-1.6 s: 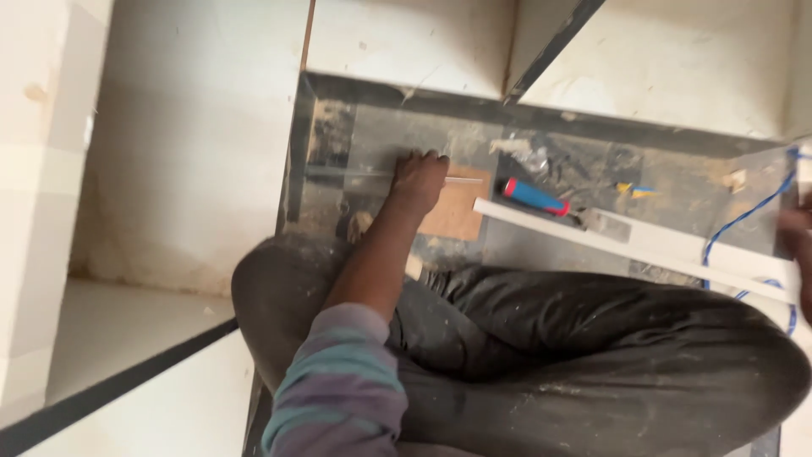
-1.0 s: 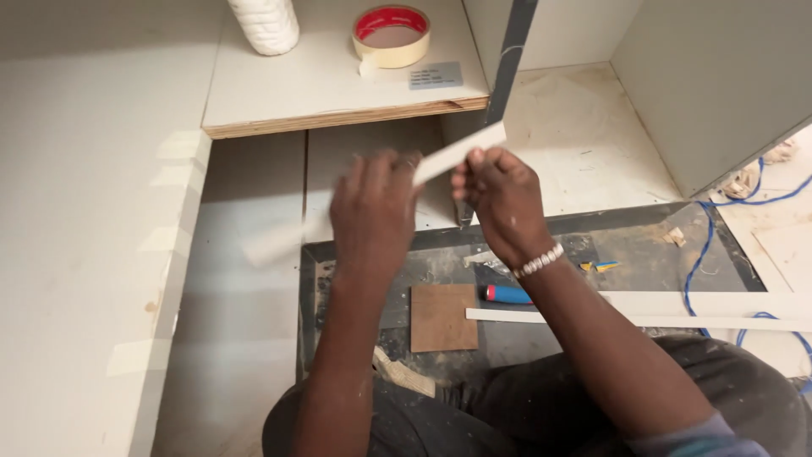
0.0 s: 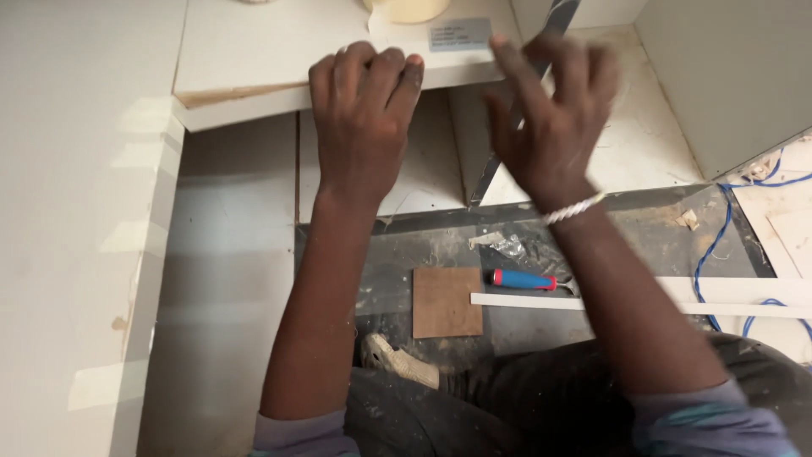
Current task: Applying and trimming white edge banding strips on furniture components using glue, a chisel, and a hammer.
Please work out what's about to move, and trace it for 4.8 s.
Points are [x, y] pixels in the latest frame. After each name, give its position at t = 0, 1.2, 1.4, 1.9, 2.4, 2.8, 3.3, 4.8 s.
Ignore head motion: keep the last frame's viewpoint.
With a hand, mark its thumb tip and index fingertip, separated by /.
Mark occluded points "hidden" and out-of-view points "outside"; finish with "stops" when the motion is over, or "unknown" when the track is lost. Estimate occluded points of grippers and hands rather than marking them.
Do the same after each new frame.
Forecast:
short white edge banding strip: [345, 95] [379, 86] [381, 88] [384, 88] [362, 90] [370, 89] [342, 93] [375, 88]
left hand: [414, 77]/[415, 65] [307, 103]/[318, 71] [312, 106]/[304, 75] [332, 116]/[301, 78] [326, 93]/[328, 89] [345, 89]/[334, 88] [281, 100]/[278, 83] [327, 101]/[271, 61]
right hand: [494, 94]/[502, 64] [537, 84]/[537, 66] [534, 82]/[537, 66] [538, 92]/[546, 70] [509, 93]/[516, 69] [409, 148]/[387, 95] [483, 91]/[481, 75] [438, 162]/[513, 73]

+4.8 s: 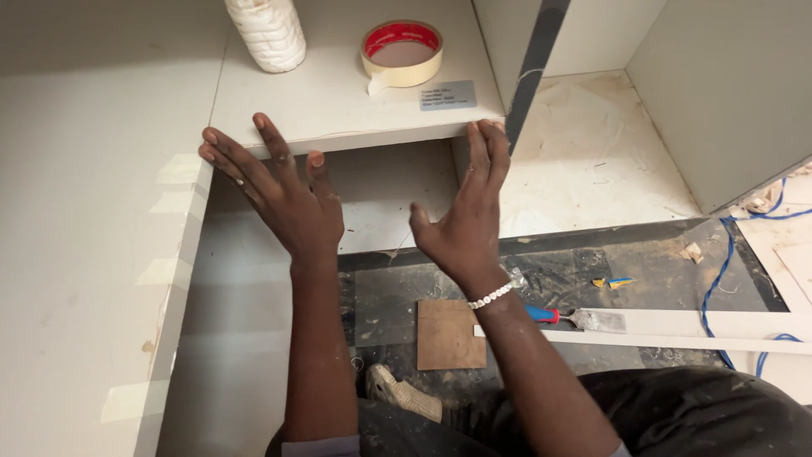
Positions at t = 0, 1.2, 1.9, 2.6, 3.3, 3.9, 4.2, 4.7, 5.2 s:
short white edge banding strip: [355, 140] [337, 148] [329, 150] [340, 152] [344, 151] [337, 159] [341, 153] [356, 162] [420, 238]
left hand: [314, 151]/[263, 122] [319, 159]/[306, 125] [304, 158]/[275, 131] [280, 165]/[268, 143] [286, 172]/[213, 173] [244, 158]/[227, 178] [242, 152]/[236, 172] [236, 181]/[243, 186] [335, 241]/[338, 243]
right hand: [418, 201]/[477, 122] [407, 233]/[441, 148] [475, 142]/[478, 124] [486, 146]/[481, 128] [510, 144]/[502, 128] [497, 156]/[494, 132] [499, 188]/[508, 160] [531, 305]/[526, 288] [533, 270]/[530, 234]

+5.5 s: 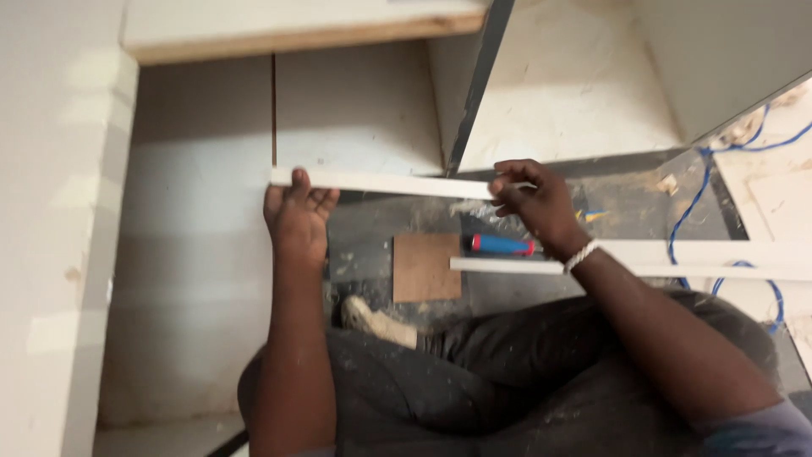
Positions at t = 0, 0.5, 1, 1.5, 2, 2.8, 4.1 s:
short white edge banding strip: [387, 184] [385, 258] [373, 266] stops
chisel with blue and red handle: [529, 248] [529, 248] [527, 242] [462, 229] [457, 229] [463, 218] [454, 223]
left hand: [298, 170]/[298, 177] [404, 235]/[404, 225] [423, 256]/[427, 254] [423, 252]/[429, 247] [441, 266]/[439, 243] [429, 250]/[428, 235] [445, 255]/[442, 227]
right hand: [497, 184]/[503, 167] [461, 242]/[454, 242] [494, 248]/[483, 234] [477, 229]/[480, 196] [471, 231]/[466, 199] [474, 222]/[476, 191] [462, 230]/[468, 204]

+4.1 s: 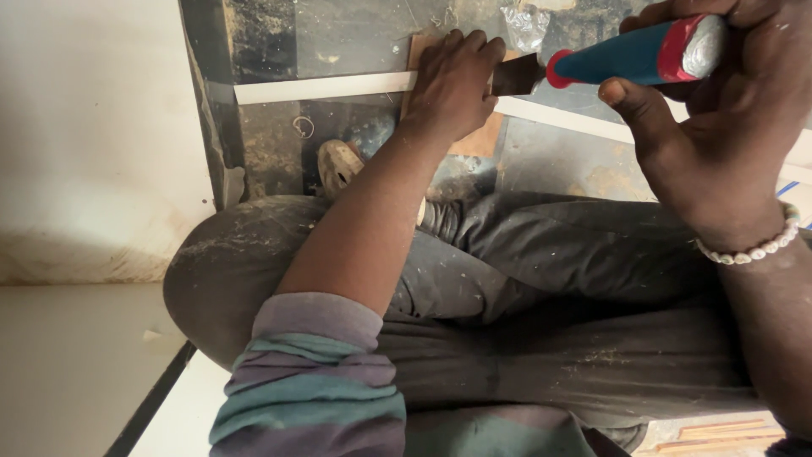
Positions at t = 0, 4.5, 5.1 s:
short white edge banding strip: [365, 85] [346, 86] [346, 86]
chisel with blue and red handle: [574, 67] [564, 90] [550, 106]
long white edge banding strip: [622, 132] [622, 132] [780, 203]
left hand: [487, 98]/[498, 47] [583, 217]/[570, 227] [510, 188]/[499, 192]
right hand: [613, 100]/[683, 47] outside [573, 156]/[567, 148]

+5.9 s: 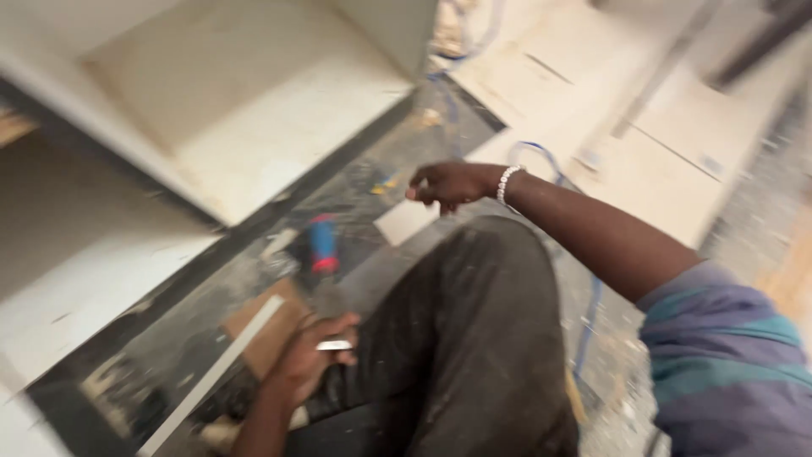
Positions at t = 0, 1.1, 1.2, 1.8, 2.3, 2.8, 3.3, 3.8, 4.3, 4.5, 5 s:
short white edge banding strip: [212, 376] [238, 376] [234, 377] [68, 450] [71, 451] [99, 427] [112, 423] [131, 406] [110, 434] [110, 436] [117, 436]
chisel with blue and red handle: [326, 267] [388, 222] [373, 234] [315, 292] stops
left hand: [343, 321]/[354, 323] [271, 347]/[258, 328] [267, 340]/[256, 321] outside outside outside outside outside outside outside outside
right hand: [412, 197]/[413, 194] [368, 220]/[353, 205] [331, 239]/[322, 222] unknown

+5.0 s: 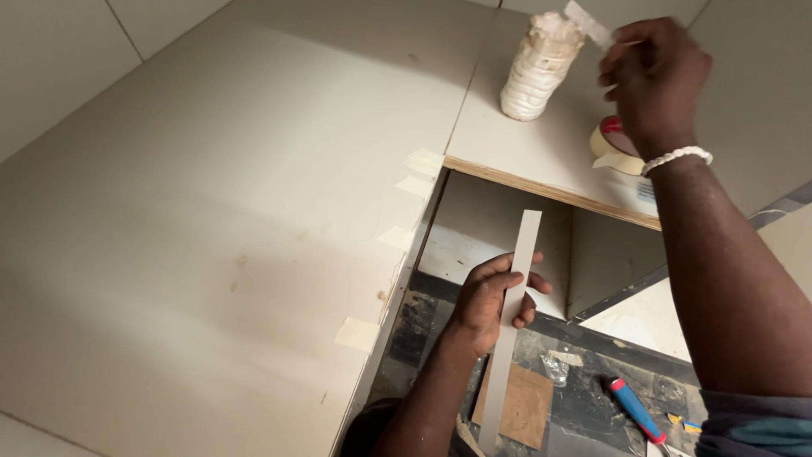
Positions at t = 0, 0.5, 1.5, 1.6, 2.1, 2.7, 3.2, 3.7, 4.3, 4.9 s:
short white edge banding strip: [506, 336] [539, 372] outside outside outside outside outside outside outside outside
small white glue spreader stick: [591, 27] [682, 307] [662, 413] [662, 425] [679, 440] [657, 412] [663, 392] [701, 399] [636, 422] outside
left hand: [519, 273]/[537, 257] [568, 315]/[577, 307] [607, 450]/[611, 435] [607, 451]/[612, 432] [607, 454]/[609, 439] outside/[622, 454] outside/[624, 454] outside/[621, 453] outside/[604, 454] outside
right hand: [625, 53]/[620, 46] [688, 324]/[664, 324] [680, 442]/[692, 436] [682, 455]/[692, 448] outside [678, 448]/[692, 440] [685, 426]/[697, 417] [716, 434]/[722, 433] [654, 455]/[652, 444] outside

